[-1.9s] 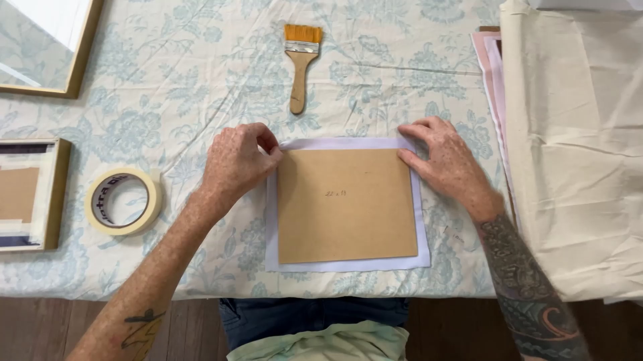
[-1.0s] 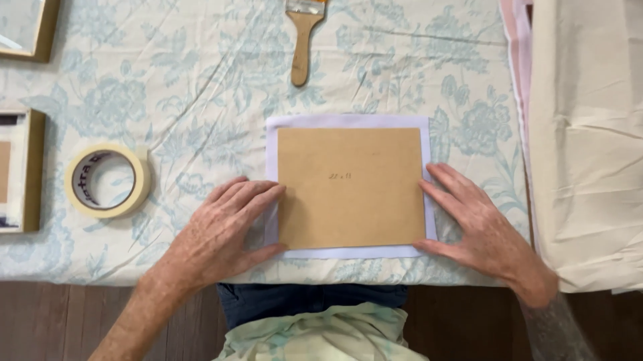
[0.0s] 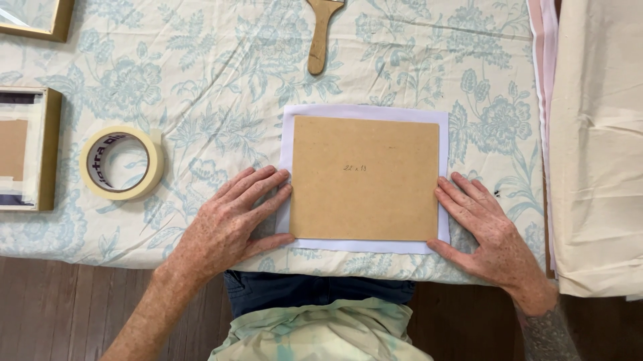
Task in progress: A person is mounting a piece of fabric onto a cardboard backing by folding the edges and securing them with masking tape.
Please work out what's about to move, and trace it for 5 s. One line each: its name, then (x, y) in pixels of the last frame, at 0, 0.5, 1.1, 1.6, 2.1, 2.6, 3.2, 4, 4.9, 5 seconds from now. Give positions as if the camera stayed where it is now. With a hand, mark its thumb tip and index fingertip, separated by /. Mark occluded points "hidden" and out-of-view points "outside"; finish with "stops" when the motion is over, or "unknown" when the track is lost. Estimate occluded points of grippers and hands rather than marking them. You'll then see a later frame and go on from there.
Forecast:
left hand: (293, 239)/(293, 186) (291, 240)/(294, 186) (291, 190)/(295, 156) (289, 190)/(293, 157) (280, 245)/(277, 228) (269, 239)/(265, 247) (289, 248)/(262, 240) (305, 269)/(295, 276) (300, 236)/(304, 213) (302, 234)/(304, 214)
right hand: (430, 241)/(439, 191) (436, 245)/(441, 195) (443, 213)/(442, 168) (441, 216)/(440, 169) (332, 237)/(303, 222) (305, 228)/(277, 214) (282, 218)/(277, 216) (304, 223)/(296, 217) (434, 244)/(434, 218) (433, 245)/(433, 217)

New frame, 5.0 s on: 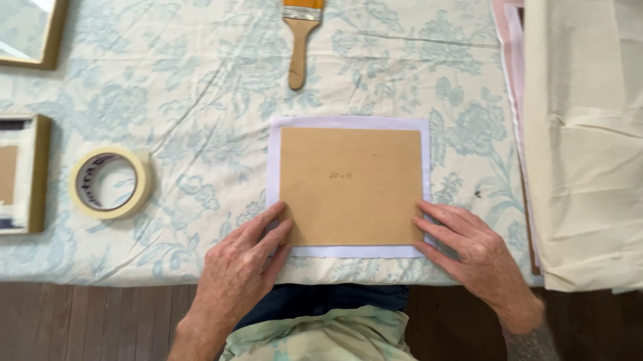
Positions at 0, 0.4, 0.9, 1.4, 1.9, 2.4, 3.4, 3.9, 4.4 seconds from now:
roll of masking tape: (110, 183) (110, 183) (110, 183) (110, 183) (110, 183) (110, 183) (159, 206) (184, 221) (182, 227)
left hand: (288, 243)/(289, 222) (278, 248)/(277, 211) (276, 246)/(281, 224) (274, 247)/(282, 225) (276, 237)/(282, 219) (279, 234)/(282, 218) (185, 233)/(168, 199) (214, 248)/(207, 215) (213, 240)/(214, 186)
right hand: (417, 246)/(415, 219) (416, 245)/(412, 221) (420, 248)/(413, 223) (421, 247)/(415, 224) (438, 234)/(420, 217) (430, 229)/(419, 216) (237, 222)/(231, 171) (232, 207)/(236, 205) (236, 202)/(239, 200)

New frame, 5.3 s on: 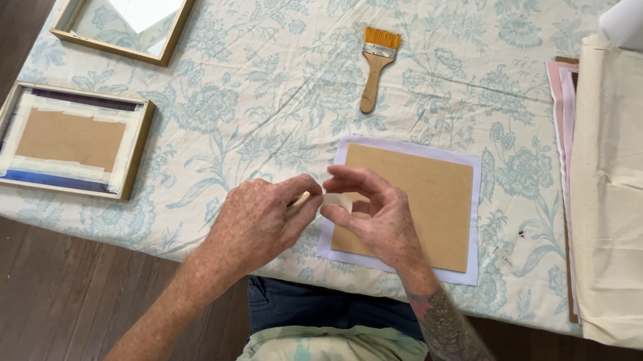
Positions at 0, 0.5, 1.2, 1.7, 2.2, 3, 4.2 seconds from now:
roll of masking tape: (284, 206) (284, 198) (261, 181) (248, 171) stops
short strip of masking tape: (337, 202) (340, 200) (334, 215) (434, 249) (405, 285) (401, 279) (398, 276)
left hand: (318, 201)/(312, 199) (317, 202)/(310, 203) (294, 184)/(291, 192) (278, 173)/(275, 158) (382, 278)/(385, 266) (384, 257)/(379, 264) (385, 258)/(380, 261)
right hand: (323, 209)/(327, 171) (323, 202)/(322, 199) (326, 223)/(334, 217) (429, 255)/(438, 244) (421, 289)/(430, 285) (409, 289)/(408, 287) (414, 282)/(410, 283)

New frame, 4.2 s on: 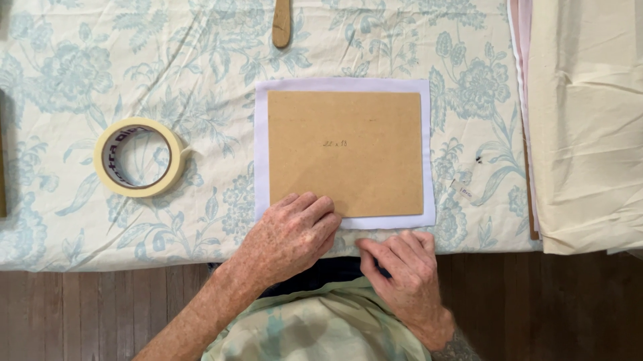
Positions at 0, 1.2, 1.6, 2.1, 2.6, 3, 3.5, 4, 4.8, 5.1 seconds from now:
right hand: (365, 241)/(360, 244) (359, 245)/(352, 239) (362, 240)/(353, 233) stops

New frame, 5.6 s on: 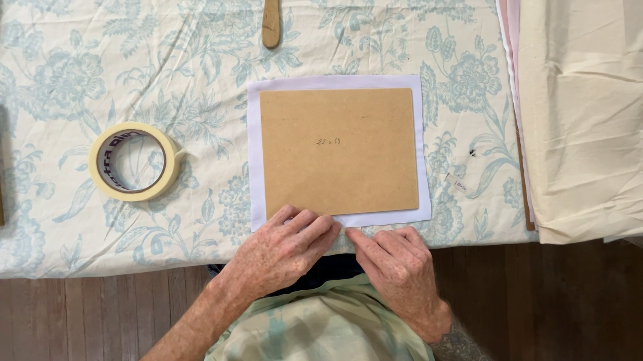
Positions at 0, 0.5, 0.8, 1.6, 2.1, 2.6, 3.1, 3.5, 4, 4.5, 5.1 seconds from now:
short strip of masking tape: (343, 233) (344, 232) (348, 231) (350, 231) (351, 233) (353, 227) (349, 215) (349, 208) (347, 203) stops
left hand: (324, 235)/(333, 223) (325, 240)/(336, 224) (324, 239)/(333, 226) (321, 235)/(331, 226) (334, 234)/(327, 236) (338, 230)/(333, 232) (345, 226)/(337, 217) (340, 210)/(333, 211) (338, 205)/(332, 206) (335, 204)/(326, 208) (334, 199)/(324, 201)
right hand: (361, 236)/(350, 229) (362, 238)/(349, 229) (374, 231)/(359, 219) (377, 229)/(360, 223) (378, 229)/(369, 224) (361, 235)/(361, 220) (356, 216)/(355, 215) (359, 207)/(361, 206) (356, 207)/(368, 206) (353, 205)/(368, 205) (349, 205)/(366, 209)

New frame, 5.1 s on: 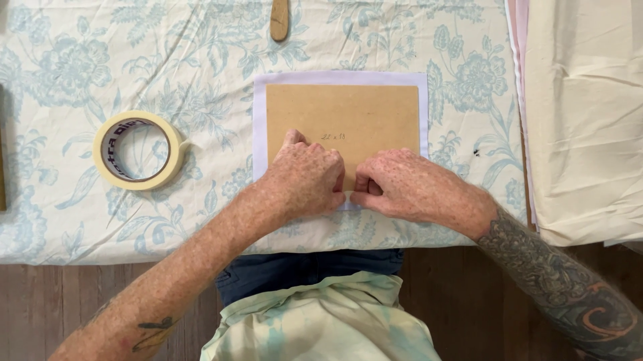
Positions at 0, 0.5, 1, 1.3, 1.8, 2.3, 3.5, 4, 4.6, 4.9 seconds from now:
left hand: (338, 194)/(328, 196) (337, 195)/(329, 186) (338, 193)/(335, 182) (337, 192)/(338, 177) (337, 190)/(338, 177) (339, 192)/(339, 178) (326, 193)/(316, 187) (331, 206)/(320, 177) (338, 199)/(317, 176) (331, 190)/(325, 185)
right hand: (353, 199)/(370, 204) (353, 199)/(373, 204) (345, 196)/(367, 201) (344, 197)/(369, 200) (345, 194)/(368, 199) (342, 194)/(371, 199) (356, 198)/(383, 197) (350, 199)/(388, 195) (359, 195)/(389, 195) (373, 199)/(393, 198)

